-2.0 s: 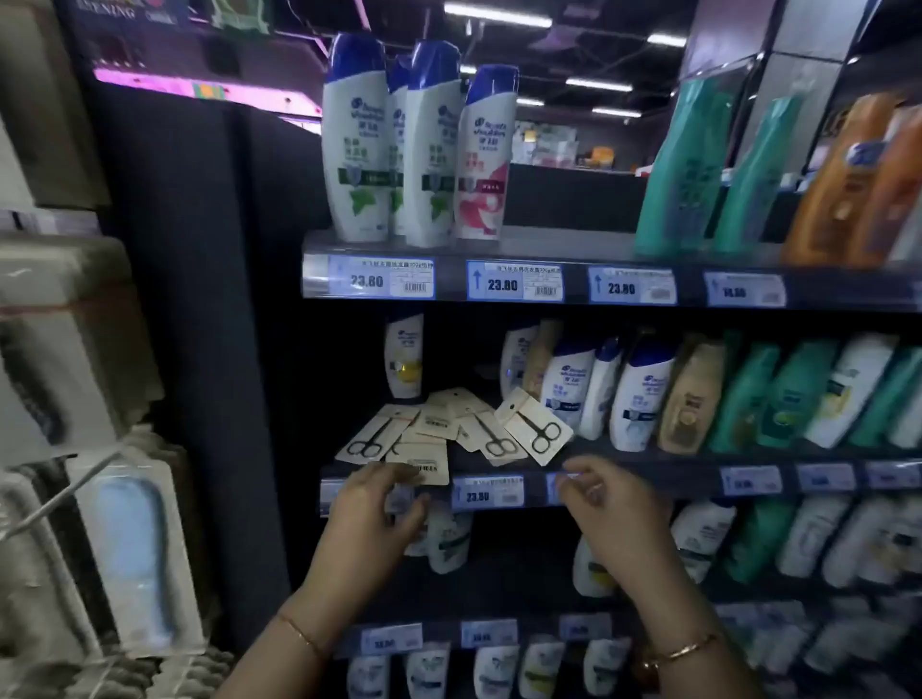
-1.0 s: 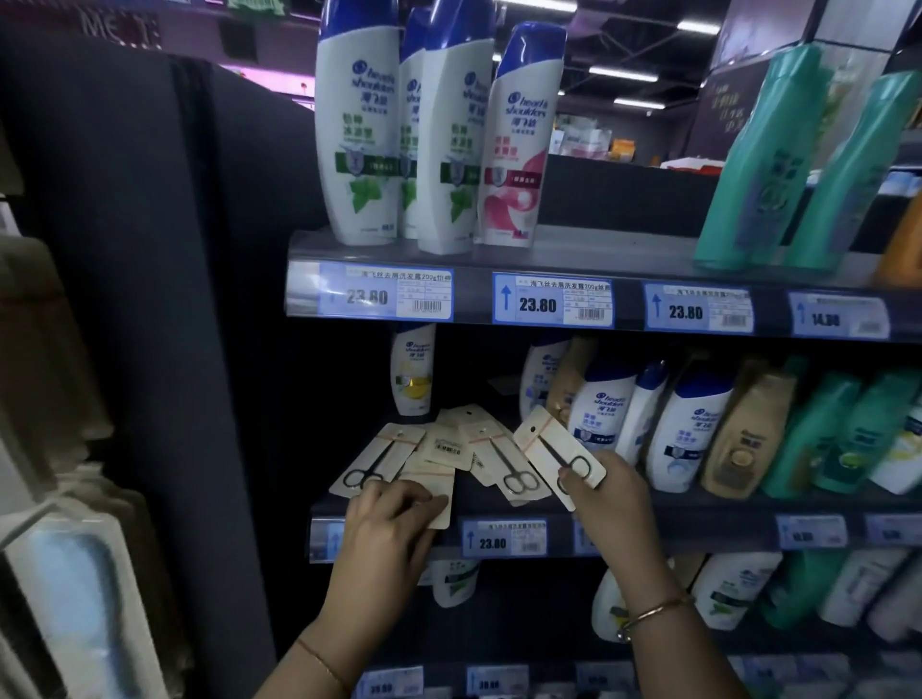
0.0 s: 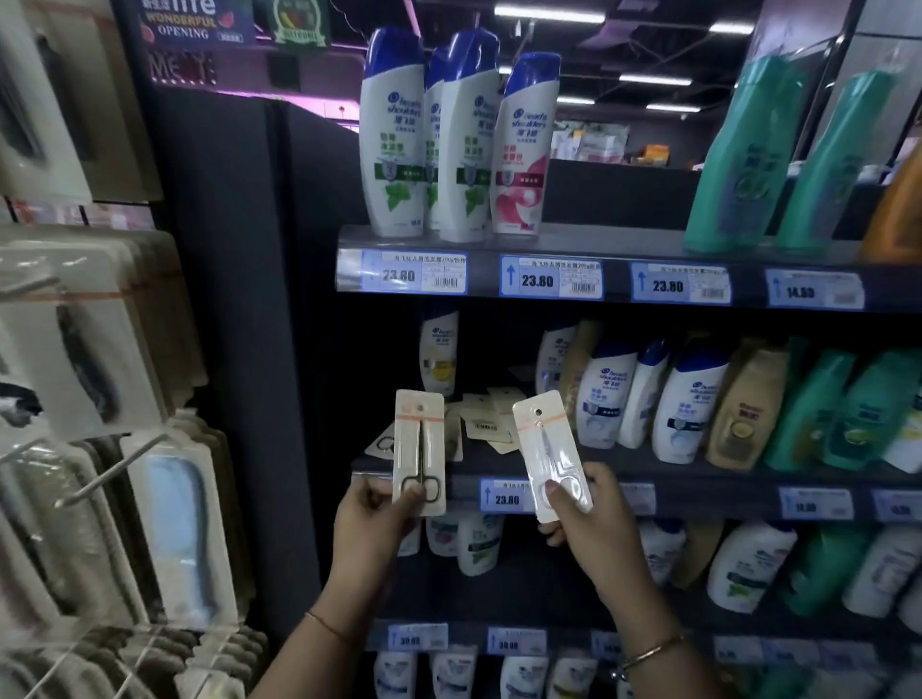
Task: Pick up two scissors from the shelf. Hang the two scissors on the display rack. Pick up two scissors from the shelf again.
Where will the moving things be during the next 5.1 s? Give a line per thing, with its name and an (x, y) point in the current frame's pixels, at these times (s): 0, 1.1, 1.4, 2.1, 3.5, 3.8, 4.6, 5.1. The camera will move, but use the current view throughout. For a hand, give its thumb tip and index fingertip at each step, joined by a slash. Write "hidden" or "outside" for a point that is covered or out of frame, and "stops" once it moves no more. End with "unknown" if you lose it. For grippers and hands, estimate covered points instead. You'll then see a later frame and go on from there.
carded small scissors: (419, 453) (97, 527) outside outside outside outside outside outside
carded small scissors: (552, 455) (273, 484) outside outside outside outside outside outside
left hand: (418, 488)/(402, 497) (89, 596)/(105, 577) outside outside outside outside outside/(4, 511) (393, 495)/(392, 490)
right hand: (551, 487)/(560, 480) (271, 548)/(261, 515) outside outside outside outside (121, 554)/(163, 535) (489, 509)/(501, 499)

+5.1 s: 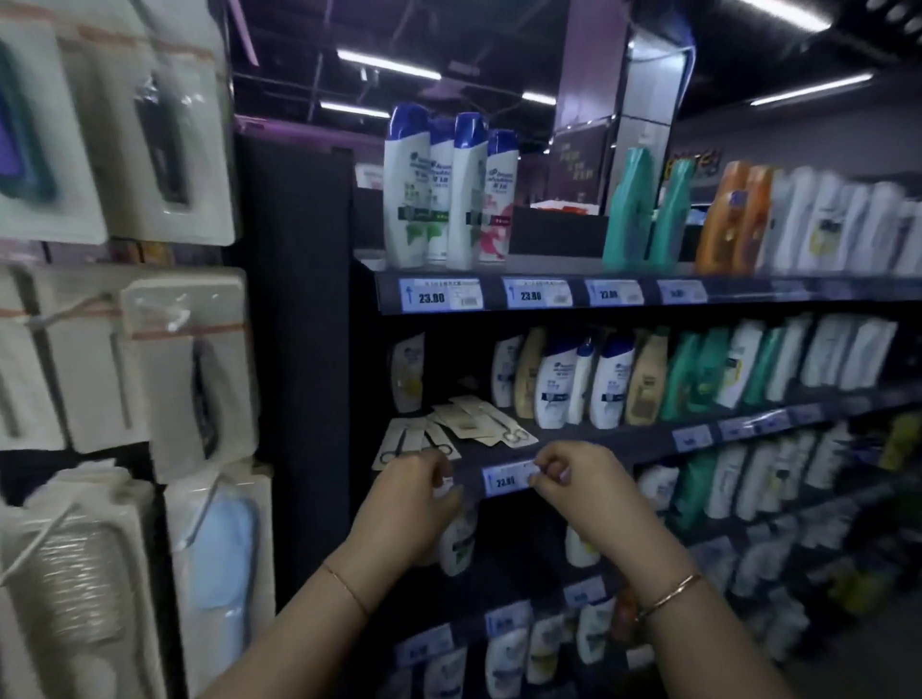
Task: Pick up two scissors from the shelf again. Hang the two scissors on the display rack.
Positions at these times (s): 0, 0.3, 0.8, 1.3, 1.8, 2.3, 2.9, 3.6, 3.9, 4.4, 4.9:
carded small scissors: (458, 421) (458, 421) (465, 415) (466, 418) (461, 405) (488, 393) (500, 413) (436, 459) (304, 495) outside outside
carded small scissors: (504, 427) (504, 427) (509, 423) (505, 418) (510, 410) (528, 396) (536, 424) (504, 459) (412, 489) outside outside
left hand: (456, 480)/(449, 478) (453, 455)/(449, 451) (476, 419)/(457, 422) (470, 427)/(455, 428) (460, 428)/(455, 419) (474, 428)/(482, 414) (541, 455)/(500, 456) (438, 498)/(430, 499) (291, 554)/(295, 522) outside outside
right hand: (532, 472)/(535, 464) (521, 442)/(522, 441) (505, 427)/(526, 437) (496, 435)/(512, 433) (511, 423)/(516, 423) (521, 417)/(523, 413) (531, 453)/(524, 444) (504, 497)/(496, 480) (408, 542)/(402, 510) outside outside

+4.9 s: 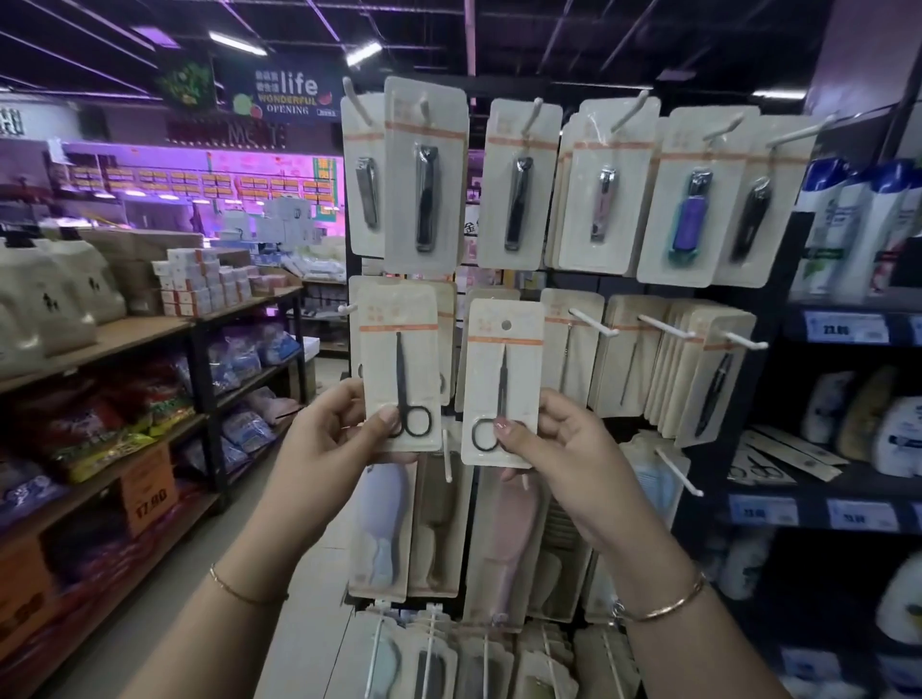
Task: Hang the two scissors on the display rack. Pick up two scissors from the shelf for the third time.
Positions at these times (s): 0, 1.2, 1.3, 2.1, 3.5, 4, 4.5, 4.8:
carded small scissors: (401, 368) (423, 347) (422, 346) (440, 343) stops
carded small scissors: (503, 383) (492, 353) (492, 353) (488, 343) stops
carded small scissors: (792, 455) (792, 455) (792, 455) (792, 455) (781, 457) (774, 457) (782, 459) (795, 460)
left hand: (392, 412)/(404, 391) (415, 378)/(417, 372) (414, 376)/(417, 369) (516, 450)/(506, 422) (776, 462)/(763, 453) (750, 463)/(724, 449) (774, 470)/(744, 443) (778, 470)/(746, 450)
right hand: (498, 425)/(491, 401) (489, 390)/(500, 395) (489, 390)/(497, 392) (630, 465)/(627, 440) (824, 460)/(822, 452) (800, 468)/(803, 454) (808, 467)/(809, 461) (824, 460)/(819, 456)

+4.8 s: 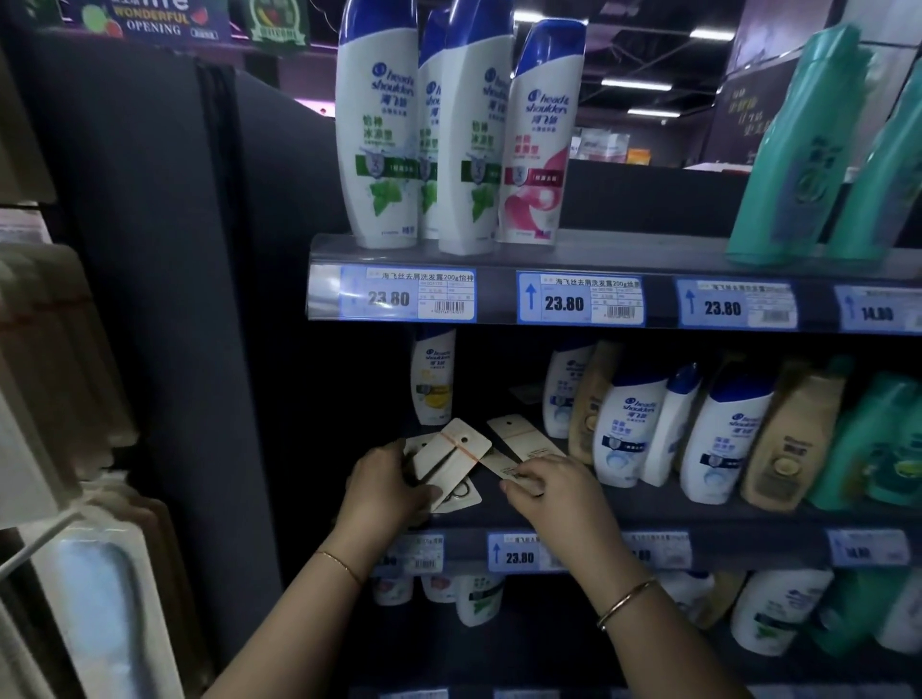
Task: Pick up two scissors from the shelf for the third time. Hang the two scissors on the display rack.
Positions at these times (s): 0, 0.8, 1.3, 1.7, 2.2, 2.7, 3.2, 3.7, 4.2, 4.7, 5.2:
carded small scissors: (452, 463) (446, 436) (432, 475) (149, 596) outside outside outside outside outside hidden hidden
carded small scissors: (506, 466) (533, 434) (523, 483) (362, 573) outside outside outside outside outside outside hidden
left hand: (443, 491)/(422, 460) (449, 462)/(432, 459) (428, 504)/(433, 488) (180, 643)/(186, 626) outside outside outside outside outside outside/(70, 685) (454, 528)/(447, 530)
right hand: (503, 474)/(512, 466) (555, 453)/(550, 468) (535, 535)/(525, 519) outside/(360, 628) outside outside outside outside outside outside/(238, 648) (561, 539)/(562, 531)

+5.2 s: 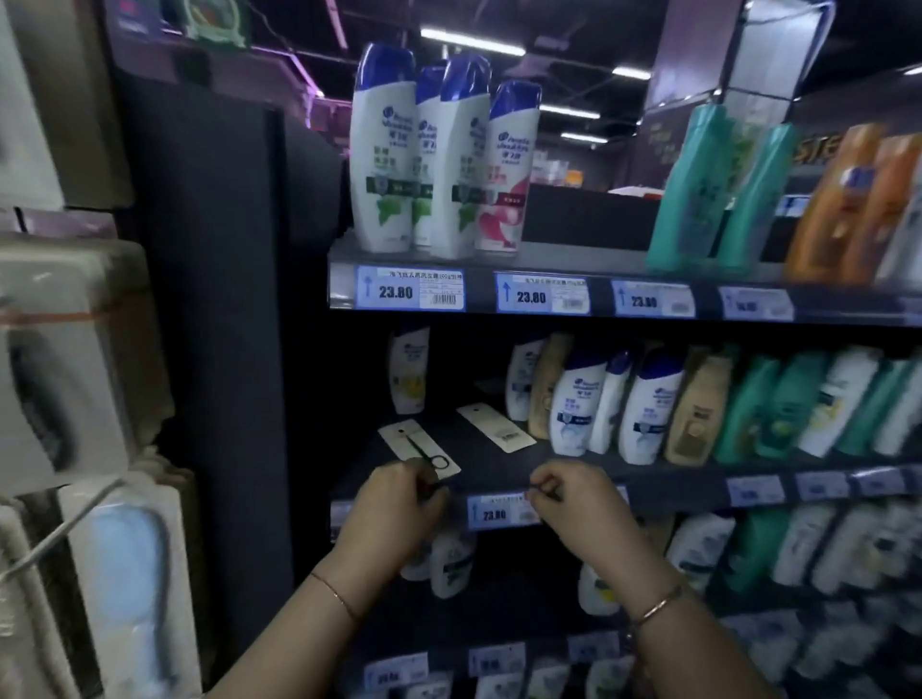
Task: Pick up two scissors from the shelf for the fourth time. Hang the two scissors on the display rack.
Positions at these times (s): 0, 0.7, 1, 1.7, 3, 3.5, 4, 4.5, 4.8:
carded small scissors: (418, 448) (425, 445) (430, 447) (436, 446) (459, 423) (432, 433) (236, 502) outside outside
carded small scissors: (496, 427) (492, 425) (489, 427) (483, 425) (514, 409) (505, 435) (387, 514) (48, 553) outside
left hand: (442, 487)/(435, 491) (456, 457)/(409, 446) (457, 463)/(412, 434) (463, 465)/(413, 449) (454, 446)/(443, 423) (440, 473)/(426, 465) (222, 560)/(243, 529) outside outside
right hand: (529, 490)/(529, 485) (493, 440)/(509, 422) (498, 438)/(506, 419) (517, 431)/(507, 442) (530, 433)/(525, 413) (513, 469)/(519, 464) (357, 589)/(347, 559) outside outside

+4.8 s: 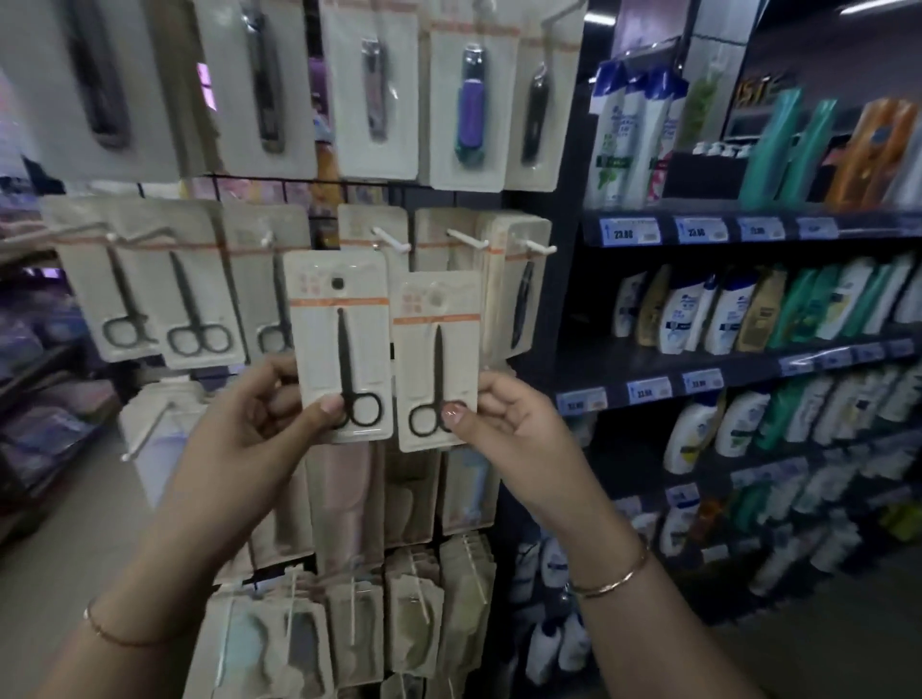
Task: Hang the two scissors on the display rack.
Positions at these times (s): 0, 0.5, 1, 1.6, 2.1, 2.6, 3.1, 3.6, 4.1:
carded small scissors: (341, 346) (157, 318) (160, 308) (171, 314) (164, 307) (165, 299) (157, 318) (127, 338) (132, 317)
carded small scissors: (436, 360) (285, 325) (271, 307) (285, 313) (285, 310) (286, 312) (283, 309) (284, 302) (284, 292)
left hand: (336, 403)/(342, 373) (156, 374)/(166, 337) (151, 366)/(163, 324) (158, 370)/(173, 333) (153, 362)/(168, 323) (153, 354)/(169, 318) (149, 373)/(166, 333) (132, 389)/(146, 355) (128, 367)/(146, 331)
right hand: (447, 412)/(438, 389) (301, 380)/(292, 359) (285, 364)/(276, 343) (296, 368)/(285, 348) (297, 365)/(288, 345) (297, 365)/(288, 344) (295, 356)/(287, 344) (297, 350)/(288, 337) (299, 334)/(295, 329)

